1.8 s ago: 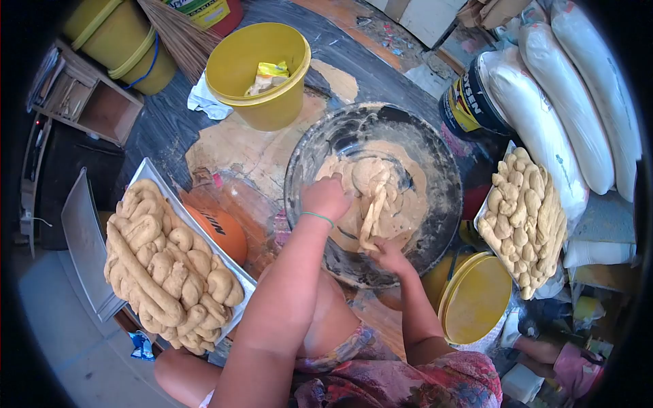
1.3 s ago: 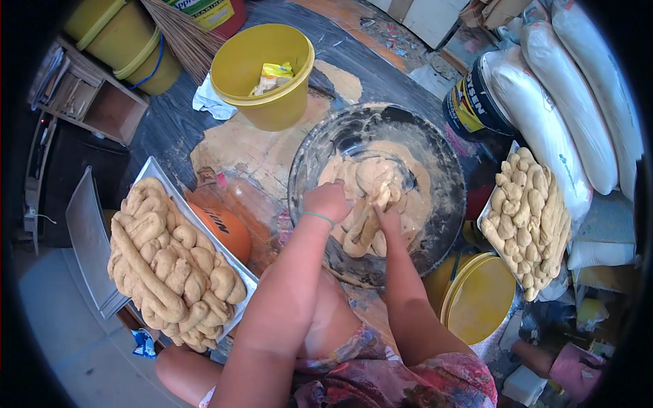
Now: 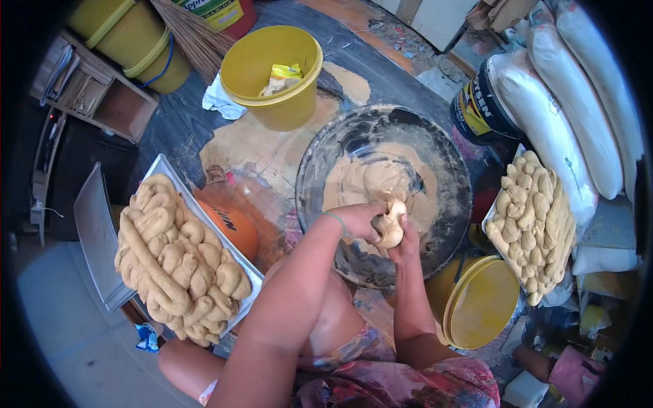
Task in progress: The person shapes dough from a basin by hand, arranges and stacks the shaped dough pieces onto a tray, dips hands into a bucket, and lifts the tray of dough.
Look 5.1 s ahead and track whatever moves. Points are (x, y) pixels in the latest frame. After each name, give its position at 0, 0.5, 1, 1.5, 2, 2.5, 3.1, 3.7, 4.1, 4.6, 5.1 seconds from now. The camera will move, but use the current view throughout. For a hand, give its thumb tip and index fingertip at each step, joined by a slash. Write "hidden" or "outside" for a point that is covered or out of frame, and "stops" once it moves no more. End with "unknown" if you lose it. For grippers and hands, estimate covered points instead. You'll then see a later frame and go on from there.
long dough rope: (391, 224) (383, 219) (379, 215) (383, 204) (385, 222) (387, 225) (385, 205) (374, 205) (369, 216) (349, 239) (351, 226)
left hand: (376, 243)/(383, 214) (375, 236)/(370, 222) (335, 189)/(326, 174) (344, 190)/(329, 175) (355, 197)/(339, 181) (354, 201)/(340, 185) (354, 201)/(340, 186) (355, 203)/(341, 186) (355, 204)/(342, 187) (353, 207)/(340, 192) (351, 206)/(337, 190)
right hand: (404, 216)/(390, 203) (380, 224)/(378, 206) (403, 212)/(414, 203) (319, 186)/(321, 175) (366, 251)/(363, 253) (407, 189)/(404, 183) (372, 209)/(386, 202) (375, 209)/(383, 193) (372, 229)/(378, 221) (349, 230)/(351, 216) (347, 242)/(348, 229)

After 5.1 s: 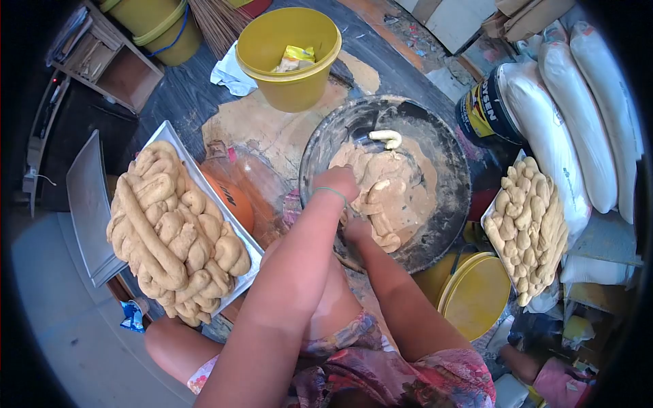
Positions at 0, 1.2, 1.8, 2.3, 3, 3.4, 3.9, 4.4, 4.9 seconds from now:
long dough rope: (353, 210) (374, 166) (303, 228) (68, 308) (127, 337) (130, 354) (136, 351) (135, 279) (128, 260)
right hand: (345, 227)/(347, 215) (355, 246)/(357, 231) (367, 226)/(372, 160) (124, 174)/(119, 155) (106, 186)/(104, 178) (105, 220)/(105, 207) (156, 301)/(142, 303) (178, 313)/(166, 305) (166, 313)/(140, 299)

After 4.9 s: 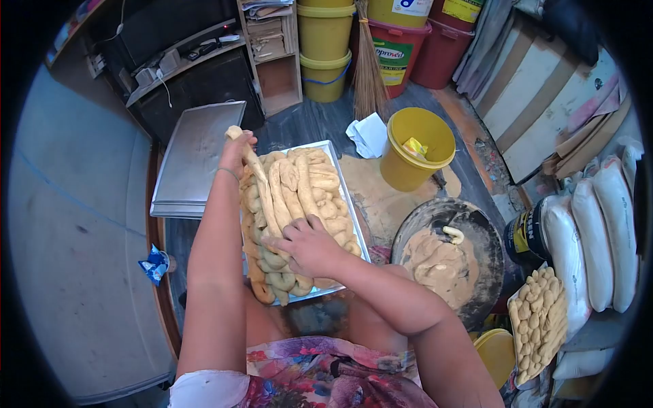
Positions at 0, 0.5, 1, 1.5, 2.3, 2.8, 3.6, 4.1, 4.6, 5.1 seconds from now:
long dough rope: (273, 209) (275, 209) (275, 206) (279, 220) stops
left hand: (251, 134)/(249, 133) (251, 181)/(253, 164) (247, 162)/(250, 153) (260, 190)/(255, 179) (281, 186)/(259, 176) unknown
right hand: (292, 266)/(274, 242) (296, 261)/(277, 240) (289, 252)/(276, 225) (298, 214)/(314, 182) (288, 211)/(295, 177) (288, 213)/(297, 179) unknown

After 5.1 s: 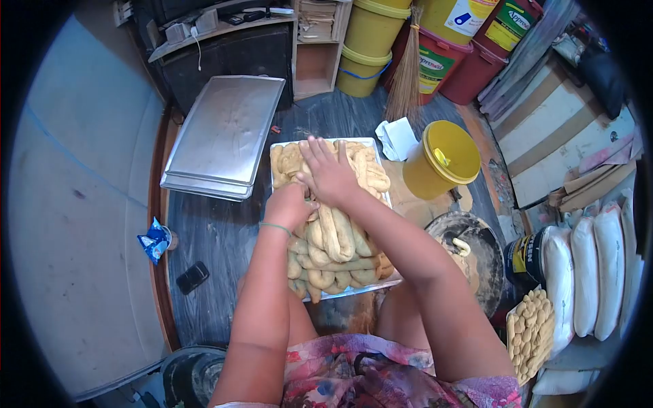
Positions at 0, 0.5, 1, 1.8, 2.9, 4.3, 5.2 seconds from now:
left hand: (316, 207)/(305, 200) (313, 195)/(301, 181) (332, 201)/(311, 174) (450, 262)/(451, 235) (470, 326)/(458, 320) (462, 323)/(452, 318) (457, 318)/(447, 311)
right hand: (300, 173)/(305, 143) (353, 311)/(339, 283) (358, 216)/(372, 189) (477, 296)/(477, 286) (456, 381)/(456, 385) (474, 374)/(464, 375) (458, 357)/(459, 354)

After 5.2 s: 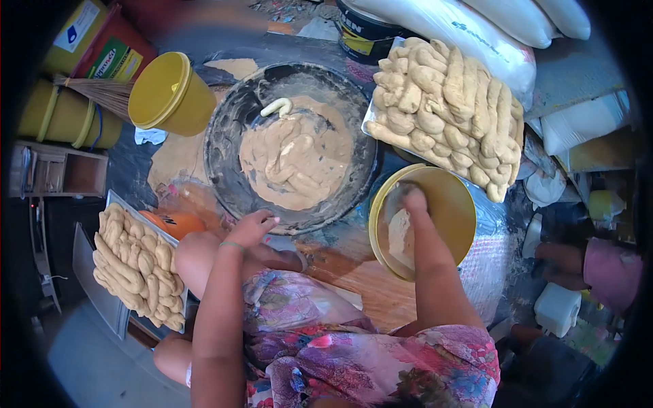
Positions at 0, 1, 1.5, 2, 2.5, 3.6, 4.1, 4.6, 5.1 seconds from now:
right hand: (402, 197)/(404, 190) (399, 195)/(398, 190) (382, 211)/(382, 208) (388, 212)/(383, 205) (406, 201)/(390, 195) (390, 218)/(393, 213) (371, 217)/(367, 224) (427, 199)/(422, 199) (407, 149)/(399, 153)

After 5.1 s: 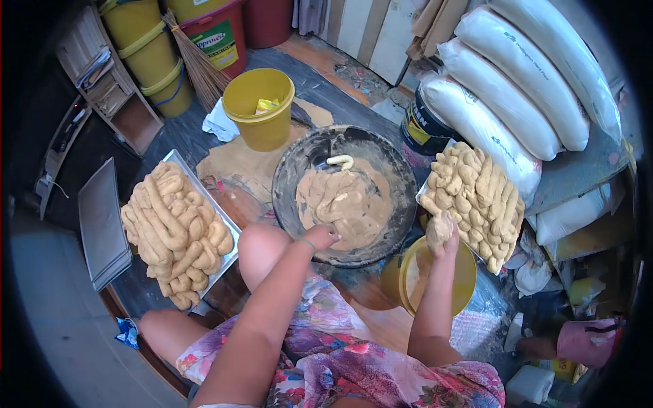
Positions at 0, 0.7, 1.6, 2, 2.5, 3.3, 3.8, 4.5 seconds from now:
left hand: (341, 238)/(333, 235) (338, 232)/(332, 227) (337, 215)/(325, 207) (323, 194)/(321, 184) (136, 244)/(127, 221) (146, 275)/(144, 271) (153, 273)/(150, 269) (152, 274)/(151, 269)
right hand: (450, 215)/(445, 216) (409, 192)/(411, 187) (466, 177)/(457, 160) (351, 270)/(353, 248) (267, 192)/(273, 175) (221, 253)/(227, 249) (218, 252)/(216, 252) (217, 251)/(216, 252)

